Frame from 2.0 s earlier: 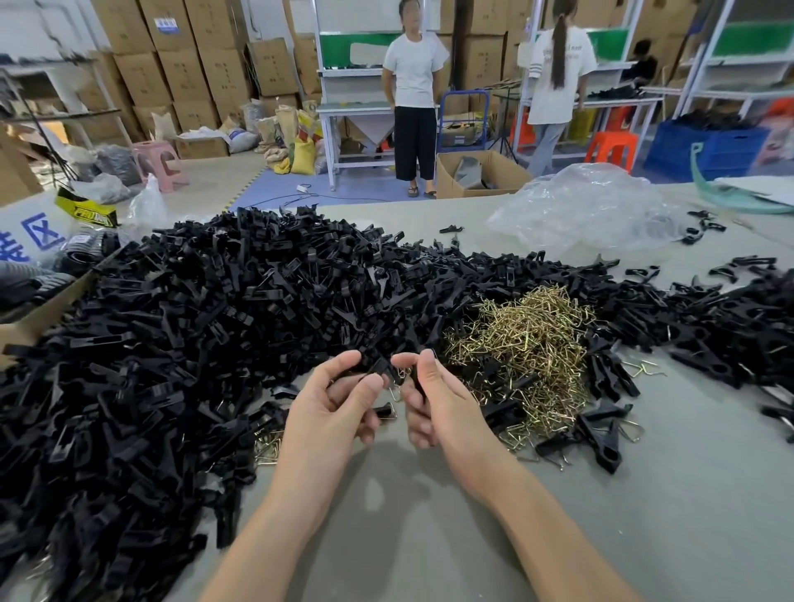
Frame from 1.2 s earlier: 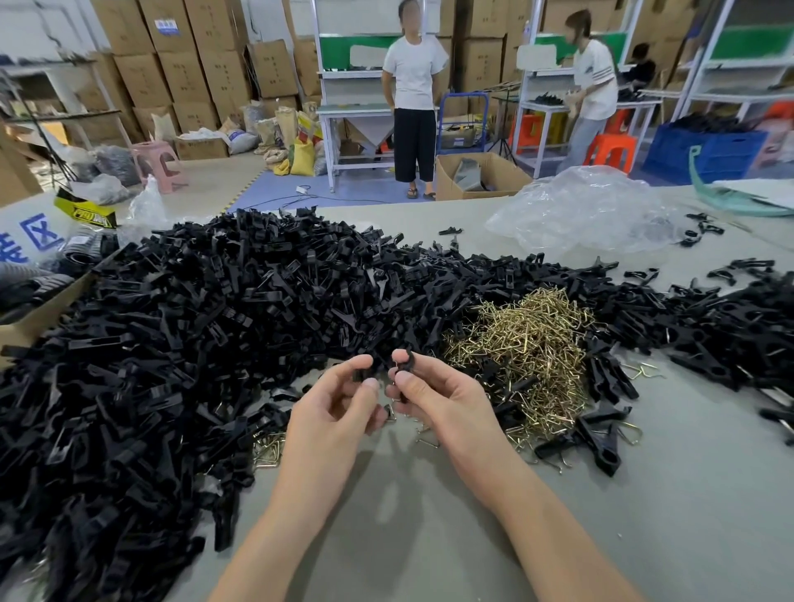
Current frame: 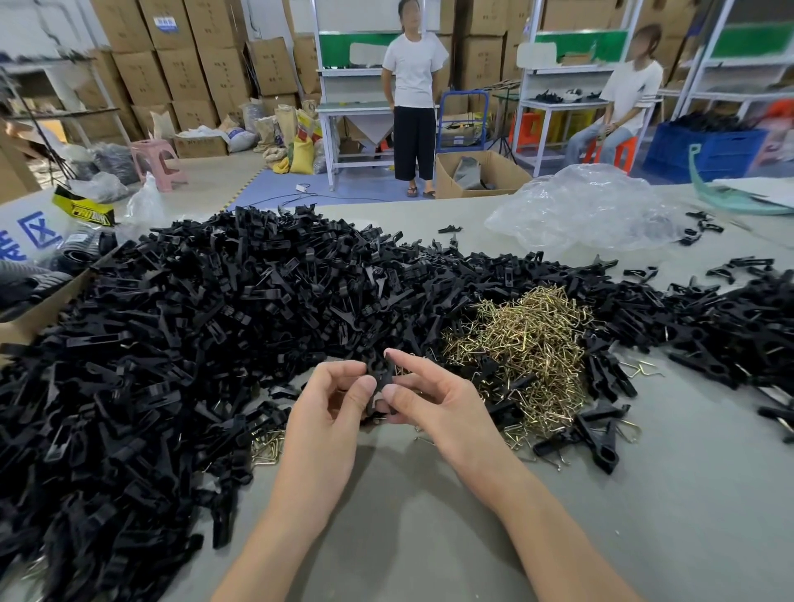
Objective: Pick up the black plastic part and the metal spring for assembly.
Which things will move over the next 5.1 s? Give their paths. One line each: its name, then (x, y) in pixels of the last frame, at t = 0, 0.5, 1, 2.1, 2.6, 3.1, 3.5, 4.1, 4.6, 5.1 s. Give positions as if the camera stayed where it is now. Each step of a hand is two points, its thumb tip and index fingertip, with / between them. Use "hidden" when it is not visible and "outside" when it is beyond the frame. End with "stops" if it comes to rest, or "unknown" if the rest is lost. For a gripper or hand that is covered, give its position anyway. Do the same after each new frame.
black plastic clip: (381, 382) (390, 388) (438, 353) (432, 354) (426, 354) (392, 371) (382, 378) (383, 396) (391, 419) (381, 419)
brass wire spring: hidden hidden (385, 404) (385, 416) (359, 430) (368, 381) (369, 380) hidden hidden hidden
left hand: (366, 378)/(369, 368) (371, 381)/(387, 370) (378, 417)/(382, 403) (384, 413)/(388, 402) (363, 404)/(369, 405) (363, 376)/(373, 379) (356, 375)/(369, 377) (381, 379)/(395, 399) (380, 373)/(404, 404) (381, 385)/(392, 416)
right hand: (384, 392)/(384, 348) (391, 386)/(380, 362) (447, 350)/(440, 336) (443, 350)/(434, 342) (438, 354)/(430, 342) (405, 373)/(401, 353) (392, 384)/(393, 365) (372, 403)/(373, 379) (354, 430)/(355, 404) (355, 432)/(356, 411)

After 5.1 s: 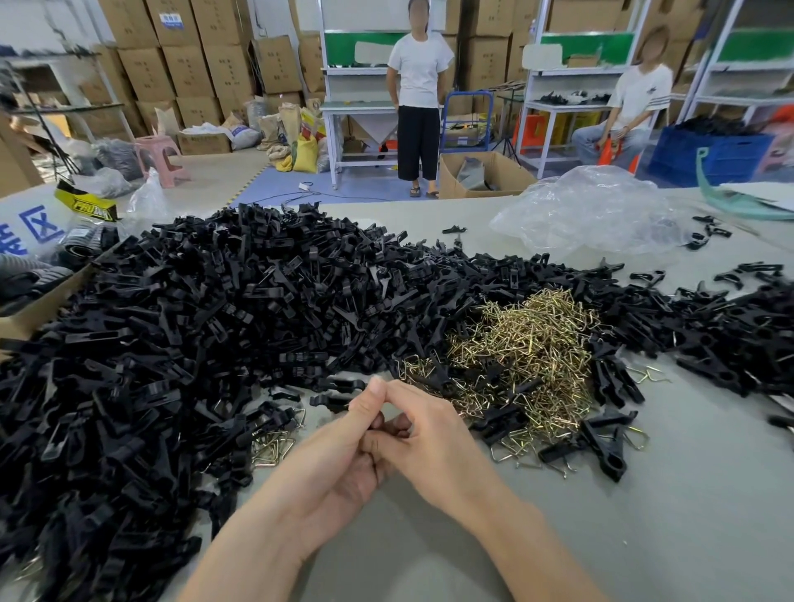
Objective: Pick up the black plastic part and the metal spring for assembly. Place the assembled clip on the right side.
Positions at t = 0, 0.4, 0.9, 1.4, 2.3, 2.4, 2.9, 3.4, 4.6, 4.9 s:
black plastic clip: (385, 422) (368, 418) (403, 366) hidden hidden hidden hidden hidden hidden hidden
black plastic clip: hidden hidden hidden hidden (340, 389) (338, 390) (351, 394) (399, 388) (404, 384) (405, 383)
left hand: (385, 387)/(396, 419) (377, 377)/(389, 420) (362, 367)/(414, 392) (371, 385)/(403, 391) (337, 411)/(319, 376) (335, 410)/(320, 379) (352, 412)/(344, 392) (390, 389)/(416, 397) (392, 396)/(404, 372) (392, 395)/(390, 382)
right hand: (358, 435)/(359, 413) (353, 438)/(345, 396) (388, 386)/(391, 357) (760, 265)/(690, 282) (427, 383)/(415, 376) (428, 383)/(415, 378) (427, 389)/(410, 382) (404, 390)/(393, 370) (410, 398)/(416, 372) (414, 392)/(420, 361)

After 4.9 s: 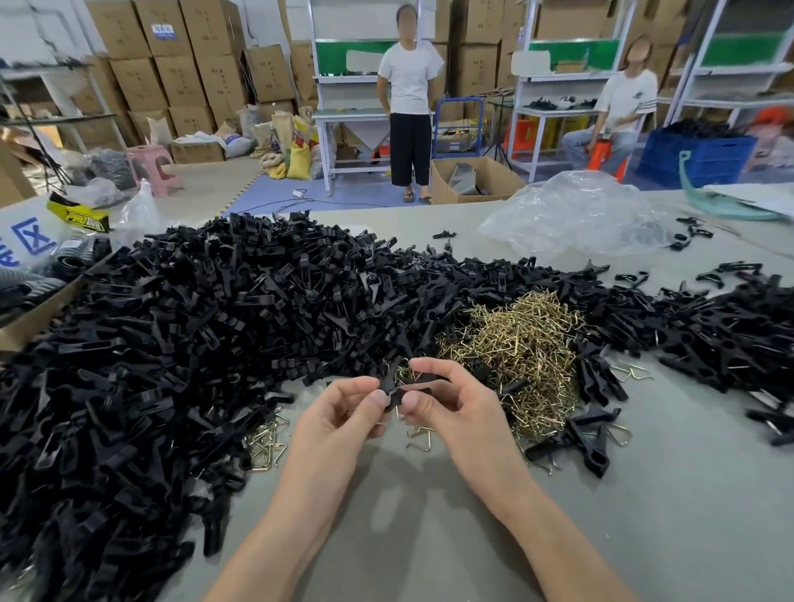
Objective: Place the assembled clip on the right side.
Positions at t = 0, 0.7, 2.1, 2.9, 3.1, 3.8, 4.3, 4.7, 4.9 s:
black plastic clip: (395, 386) (406, 381) (421, 373) (417, 371) (418, 372) (386, 402) (374, 413) stops
brass wire spring: (419, 439) (419, 439) hidden (434, 480) (425, 467) (368, 410) hidden hidden hidden
left hand: (381, 398)/(379, 385) (402, 405)/(398, 387) (409, 438)/(416, 433) (441, 479)/(433, 454) (423, 463)/(419, 464) (363, 392)/(364, 378) (404, 399)/(388, 433) (411, 402)/(390, 439) (406, 402)/(388, 446)
right hand: (402, 395)/(408, 364) (409, 391)/(408, 363) (417, 391)/(417, 353) (412, 389)/(413, 361) (412, 391)/(417, 359) (392, 417)/(384, 377) (386, 425)/(382, 362) (390, 428)/(385, 358) (392, 426)/(382, 366)

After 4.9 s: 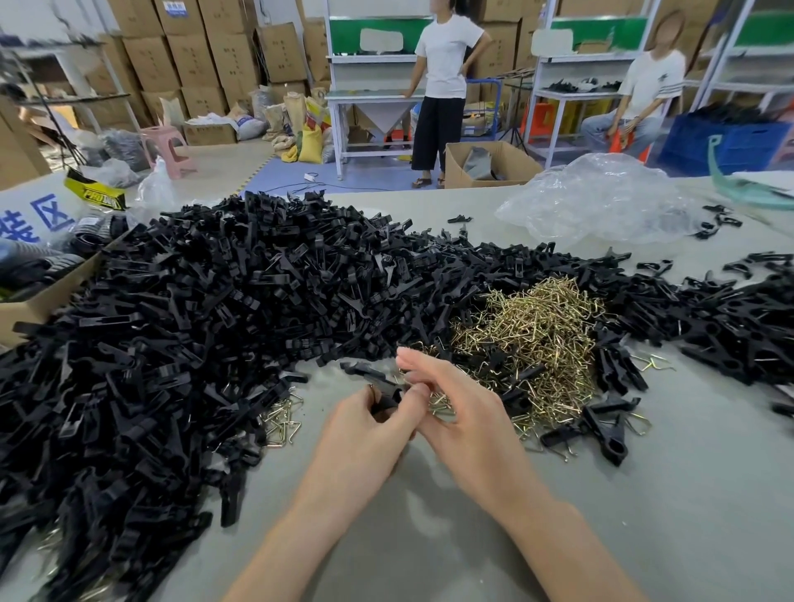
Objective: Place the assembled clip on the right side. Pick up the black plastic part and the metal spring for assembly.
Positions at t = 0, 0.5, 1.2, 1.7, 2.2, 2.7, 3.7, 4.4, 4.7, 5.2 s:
black plastic clip: (387, 397) (397, 405) (416, 385) hidden hidden hidden hidden hidden hidden hidden
black plastic clip: hidden hidden hidden hidden (371, 372) (364, 365) (384, 366) (408, 363) stops
left hand: (424, 384)/(404, 427) (431, 405)/(409, 431) (396, 368)/(418, 421) (375, 365)/(423, 402) (339, 375)/(348, 369) (336, 381)/(335, 352) (370, 363)/(372, 338) (375, 364)/(378, 338) (373, 359)/(380, 342) (378, 366)/(377, 336)
right hand: (407, 408)/(399, 347) (408, 430)/(394, 355) (396, 399)/(391, 365) (769, 256)/(701, 254) (419, 349)/(417, 317) (374, 397)/(358, 366) (389, 376)/(379, 361) (412, 365)/(393, 349) (412, 364)/(396, 347) (407, 365)/(392, 341)

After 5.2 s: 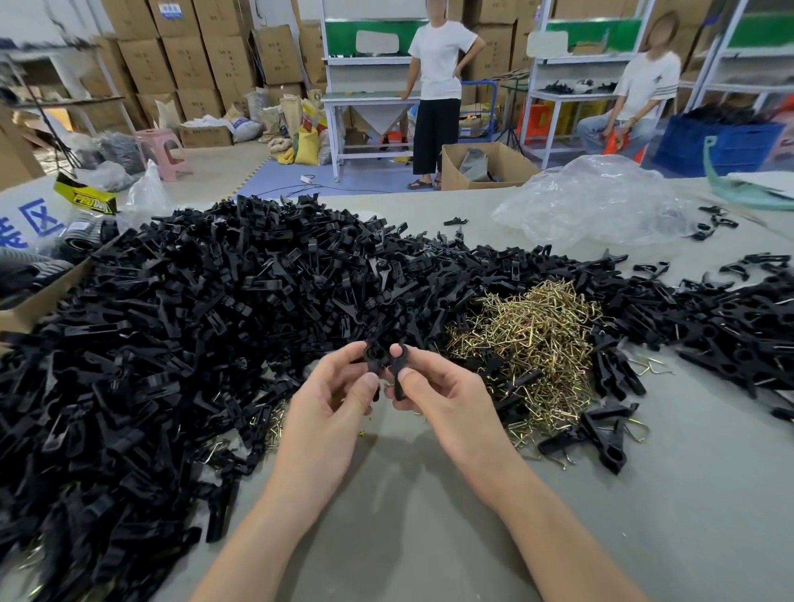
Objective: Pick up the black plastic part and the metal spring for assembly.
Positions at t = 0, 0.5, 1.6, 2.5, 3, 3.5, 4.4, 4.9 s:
brass wire spring: hidden hidden (280, 414) (363, 410) (369, 389) (371, 403) (373, 396) (369, 368)
left hand: (372, 374)/(370, 344) (377, 379)/(382, 357) (299, 408)/(295, 393) (350, 382)/(355, 386) (366, 379)/(371, 376) (368, 384)/(383, 371) (365, 385)/(376, 391) (361, 372)/(368, 375)
right hand: (401, 372)/(386, 349) (394, 373)/(377, 351) (404, 383)/(402, 367) (402, 367)/(391, 360) (404, 364)/(398, 358) (413, 360)/(400, 351) (417, 355)/(395, 350) (403, 369)/(403, 353)

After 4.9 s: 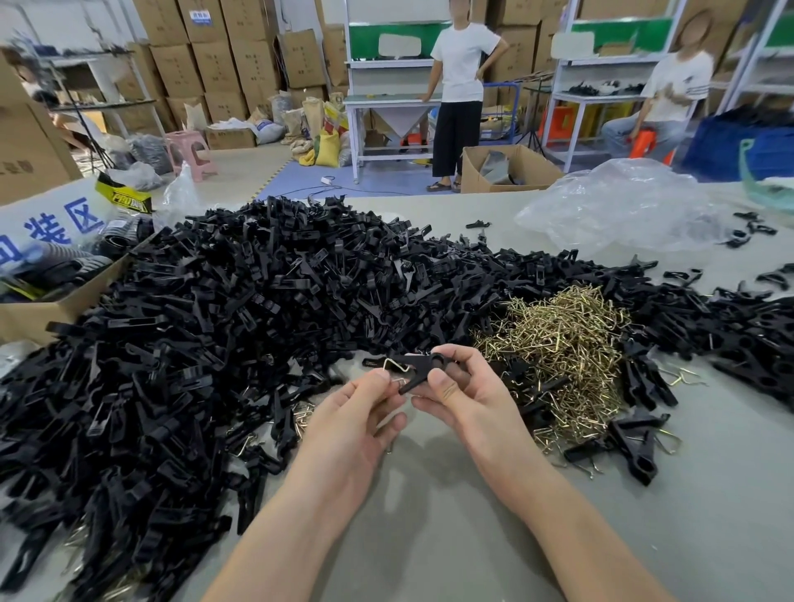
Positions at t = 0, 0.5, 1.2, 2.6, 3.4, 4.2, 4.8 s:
black plastic clip: (418, 369) (412, 372) (380, 394) (380, 406) (386, 404) (384, 416) (383, 405)
left hand: (388, 372)/(395, 376) (387, 374)/(400, 373) (433, 378)/(428, 397) (419, 413)/(418, 435) (417, 416)/(438, 429) (408, 422)/(409, 425) (411, 399)/(426, 404)
right hand: (429, 371)/(429, 355) (418, 381)/(425, 362) (397, 402)/(393, 376) (388, 441)/(383, 373) (389, 451)/(371, 402) (385, 453)/(370, 392) (392, 437)/(369, 391)

